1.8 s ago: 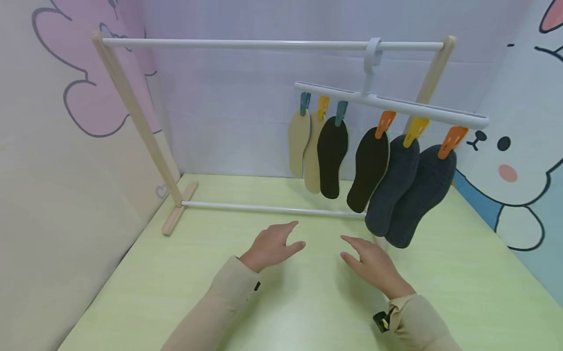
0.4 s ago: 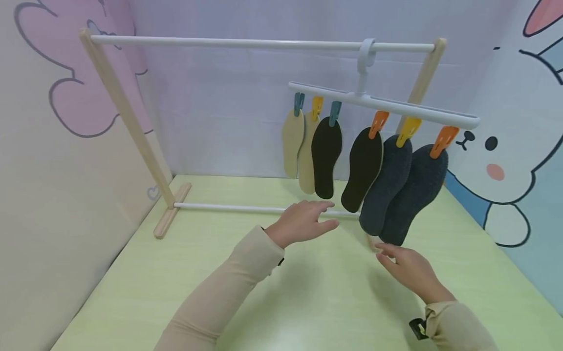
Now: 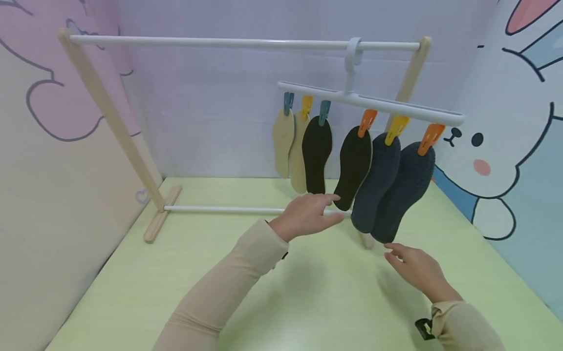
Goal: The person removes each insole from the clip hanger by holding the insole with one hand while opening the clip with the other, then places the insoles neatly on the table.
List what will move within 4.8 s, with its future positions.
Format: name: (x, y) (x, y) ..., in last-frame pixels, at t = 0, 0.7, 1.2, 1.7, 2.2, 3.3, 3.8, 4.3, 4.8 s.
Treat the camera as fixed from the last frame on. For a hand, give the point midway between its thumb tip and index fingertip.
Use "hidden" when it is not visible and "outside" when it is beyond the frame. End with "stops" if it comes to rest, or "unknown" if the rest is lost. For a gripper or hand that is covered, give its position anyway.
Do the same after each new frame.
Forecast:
dark navy insole: (405, 190) (405, 190) (405, 190) (405, 190) (404, 194) (394, 200) (393, 206) (395, 210) (385, 211)
left hand: (340, 208) (361, 201) (368, 199) (368, 197) (381, 197) (381, 189) (393, 179) (398, 170) (396, 161)
right hand: (383, 251) (400, 247) (396, 242) (391, 236) (387, 235) (380, 233) (376, 238) (379, 246) (371, 249)

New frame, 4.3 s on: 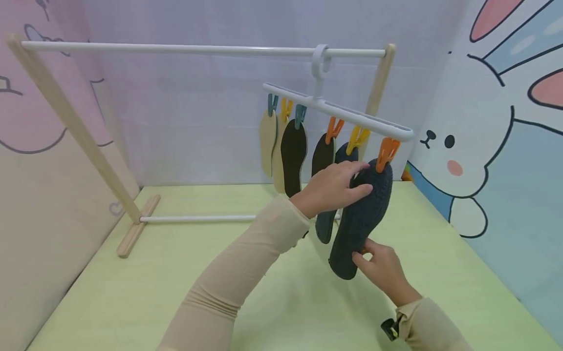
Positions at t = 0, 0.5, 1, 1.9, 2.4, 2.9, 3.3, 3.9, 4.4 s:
dark navy insole: (362, 217) (352, 219) (344, 220) (342, 219) (342, 219) (342, 219) (345, 217) (347, 210) (349, 209)
left hand: (368, 177) (365, 169) (365, 166) (365, 160) (365, 163) (367, 159) (372, 153) stops
right hand: (353, 252) (345, 256) (339, 256) (336, 256) (336, 257) (334, 257) (338, 257) (350, 219) (355, 204)

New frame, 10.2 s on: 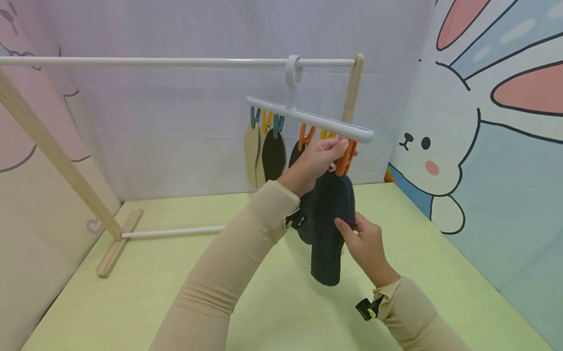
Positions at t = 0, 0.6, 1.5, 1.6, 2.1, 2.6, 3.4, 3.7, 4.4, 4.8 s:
dark navy insole: (332, 227) (331, 231) (332, 231) (333, 231) (337, 232) (339, 231) (345, 232) (348, 234) (350, 240) (352, 241)
right hand: (336, 220) (335, 224) (336, 225) (336, 224) (341, 225) (343, 223) (348, 223) (350, 223) (353, 227) (353, 226)

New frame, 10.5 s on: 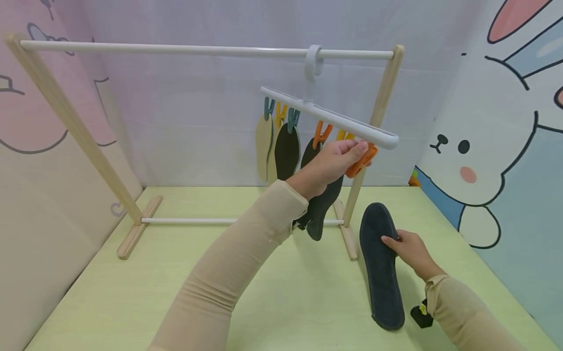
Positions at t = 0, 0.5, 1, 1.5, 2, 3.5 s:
dark navy insole: (381, 264) (387, 271) (389, 275) (385, 277) (386, 278) (387, 285)
right hand: (383, 242) (389, 247) (390, 250) (386, 252) (387, 253) (384, 258)

